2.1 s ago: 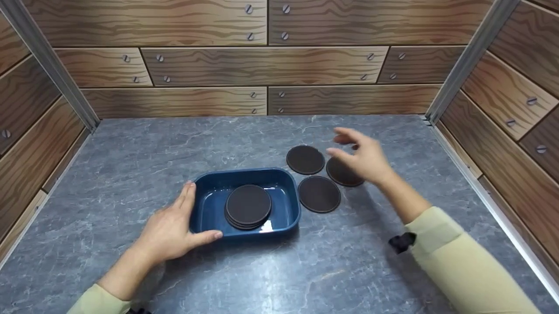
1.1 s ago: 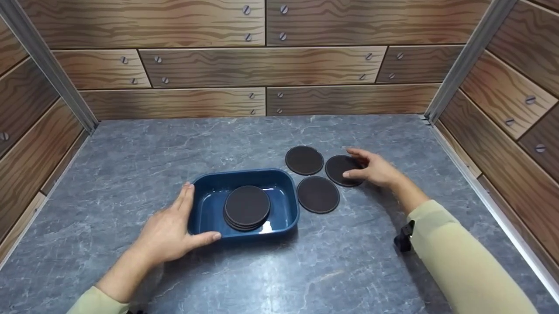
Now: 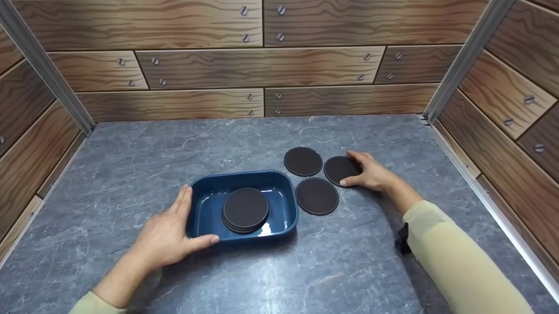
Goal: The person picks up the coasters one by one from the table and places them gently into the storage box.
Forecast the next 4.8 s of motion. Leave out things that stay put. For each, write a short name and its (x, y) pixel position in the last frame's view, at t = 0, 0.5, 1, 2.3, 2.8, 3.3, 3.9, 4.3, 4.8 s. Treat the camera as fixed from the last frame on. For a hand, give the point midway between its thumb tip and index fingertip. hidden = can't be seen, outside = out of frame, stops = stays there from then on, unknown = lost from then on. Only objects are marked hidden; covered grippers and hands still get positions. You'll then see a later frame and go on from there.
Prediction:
dark brown round coaster: (343, 171) (343, 171) (345, 170) (360, 172) (356, 168) (336, 167) (298, 177) (277, 183) (260, 190)
right hand: (350, 171) (350, 171) (350, 169) (369, 167) (366, 163) (347, 162) (311, 171) (289, 177) (272, 184)

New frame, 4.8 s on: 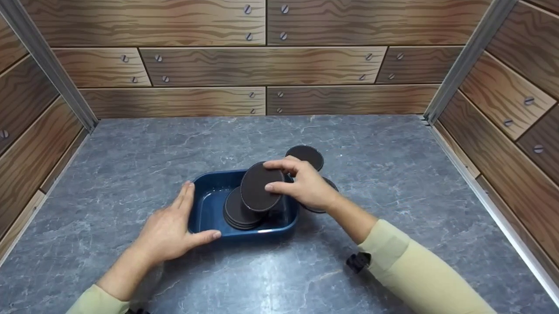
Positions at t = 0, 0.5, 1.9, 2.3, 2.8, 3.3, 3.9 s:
dark brown round coaster: (262, 187) (255, 193) (248, 202) stops
right hand: (273, 181) (266, 190) (311, 167) (325, 177) (328, 187) (329, 190) (328, 192)

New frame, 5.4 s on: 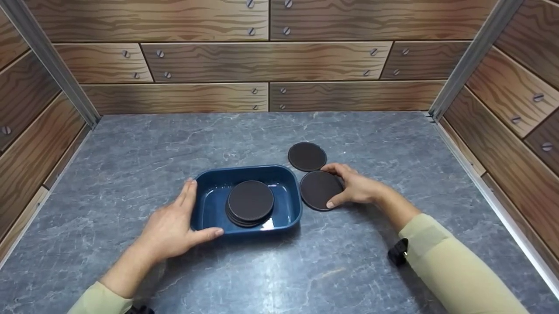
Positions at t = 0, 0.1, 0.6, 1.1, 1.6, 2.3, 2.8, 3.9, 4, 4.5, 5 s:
dark brown round coaster: (321, 190) (321, 190) (321, 190) (321, 187) (323, 187) (309, 164) (280, 174) (257, 192) (256, 193) (250, 197) (249, 199)
right hand: (330, 191) (330, 191) (331, 191) (331, 188) (334, 185) (323, 165) (295, 172) (269, 191) (268, 192) (265, 196) (288, 166)

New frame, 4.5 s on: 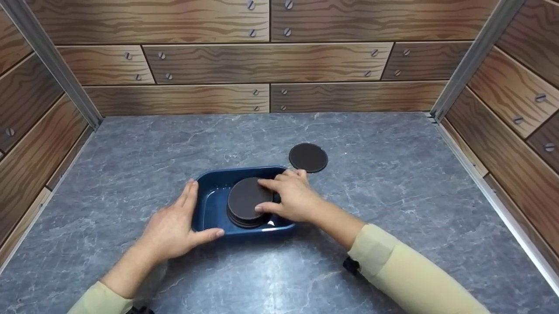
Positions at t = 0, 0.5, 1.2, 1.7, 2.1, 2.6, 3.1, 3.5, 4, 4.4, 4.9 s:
dark brown round coaster: (308, 158) (308, 158) (308, 158) (308, 158) (307, 157) (309, 157) (309, 157) (309, 159) (310, 157) (312, 160) (320, 164)
right hand: (266, 197) (289, 167) (329, 148) (324, 153) (323, 156) (321, 157) (321, 159) (321, 162) (322, 161) (324, 160) (330, 164)

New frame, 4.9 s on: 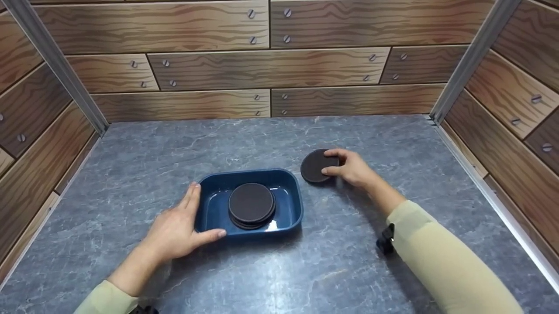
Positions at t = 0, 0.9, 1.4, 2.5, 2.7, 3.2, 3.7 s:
dark brown round coaster: (320, 166) (303, 158) (286, 164) (257, 193) (258, 194) (256, 194) (252, 199)
right hand: (330, 167) (316, 159) (299, 164) (268, 192) (268, 194) (267, 196) (264, 200)

